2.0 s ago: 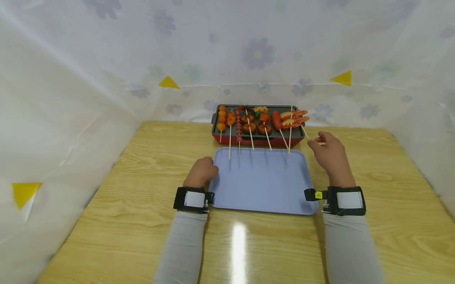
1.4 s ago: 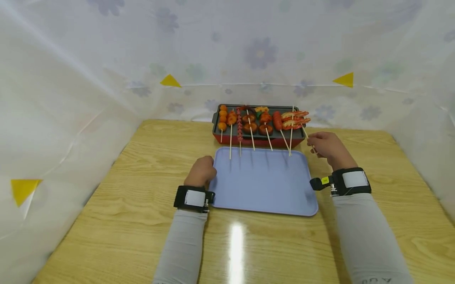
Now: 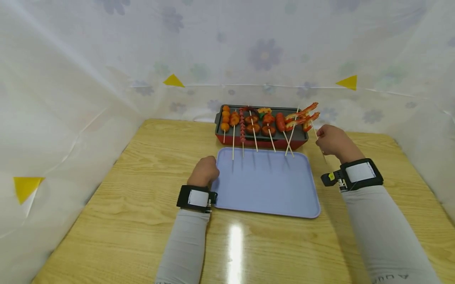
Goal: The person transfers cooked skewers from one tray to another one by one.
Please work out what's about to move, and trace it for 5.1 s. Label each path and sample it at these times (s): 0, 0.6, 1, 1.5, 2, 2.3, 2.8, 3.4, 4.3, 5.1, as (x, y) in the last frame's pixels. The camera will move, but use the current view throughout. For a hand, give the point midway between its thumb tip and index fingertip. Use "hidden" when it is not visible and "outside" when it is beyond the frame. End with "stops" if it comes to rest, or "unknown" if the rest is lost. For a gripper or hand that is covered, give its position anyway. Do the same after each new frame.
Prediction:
orange shrimp skewer: (309, 122) (317, 124) (322, 130) (316, 143) (310, 155) (306, 160) (303, 165) (302, 170) stops
right hand: (319, 139) (327, 143) (329, 154) (325, 169) (320, 180) (317, 183) (314, 189) (312, 193) (307, 172) (300, 148)

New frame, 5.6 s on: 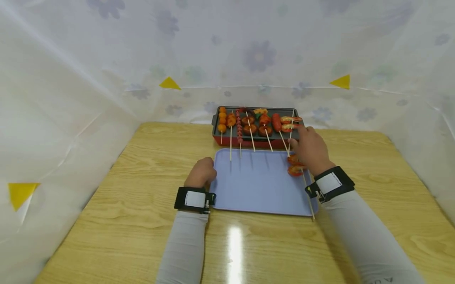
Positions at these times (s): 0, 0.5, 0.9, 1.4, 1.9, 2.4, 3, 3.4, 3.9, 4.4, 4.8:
orange shrimp skewer: (289, 127) (289, 127) (290, 127) (291, 126) (291, 127) (293, 126) (304, 137) (300, 146) (297, 161) (295, 171) (291, 173)
right hand: (296, 136) (294, 137) (296, 143) (299, 143) (300, 145) (301, 145) (312, 157) (310, 167) (309, 183) (307, 193) (302, 194)

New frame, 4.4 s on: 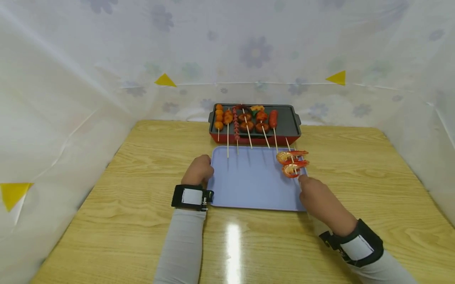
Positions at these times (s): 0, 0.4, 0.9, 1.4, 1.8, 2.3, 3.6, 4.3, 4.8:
orange shrimp skewer: (291, 167) (288, 170) (287, 169) (281, 168) stops
right hand: (304, 189) (298, 191) (297, 191) (294, 171) (292, 169) (287, 152) (282, 141) (283, 143) (285, 144)

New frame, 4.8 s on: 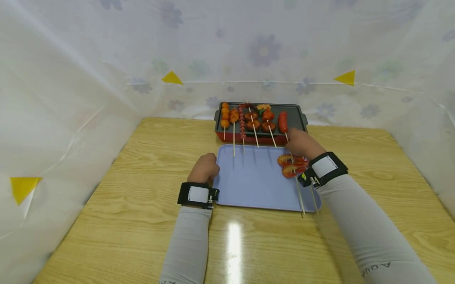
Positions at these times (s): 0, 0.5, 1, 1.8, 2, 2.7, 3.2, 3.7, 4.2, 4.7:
red sausage skewer: (284, 126) (287, 126) (285, 124) (282, 147) (280, 151) (274, 160) stops
right hand: (291, 144) (293, 146) (291, 146) (292, 169) (290, 171) (285, 180) (284, 180) (284, 181) (276, 172) (283, 160)

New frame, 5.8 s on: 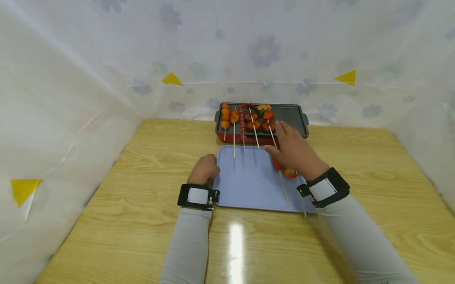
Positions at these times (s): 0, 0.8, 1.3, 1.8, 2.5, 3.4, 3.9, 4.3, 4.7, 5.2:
mixed vegetable and meat skewer: (269, 121) (269, 122) (269, 121) (270, 120) (272, 120) (274, 116) (276, 128) (275, 142) (272, 157) (270, 161)
right hand: (274, 136) (276, 134) (275, 140) (275, 142) (275, 144) (277, 144) (279, 157) (280, 171) (280, 184) (279, 188)

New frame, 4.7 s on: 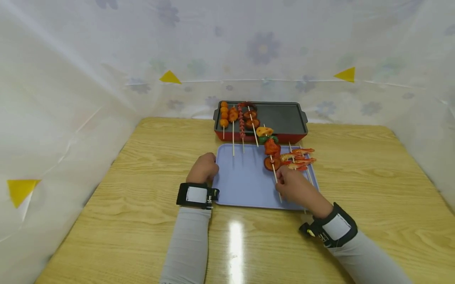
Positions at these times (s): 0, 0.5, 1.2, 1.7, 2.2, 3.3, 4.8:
mixed vegetable and meat skewer: (272, 155) (269, 159) (269, 166) stops
right hand: (279, 183) (278, 187) (278, 192) (277, 192) (273, 189) (270, 190) (319, 152)

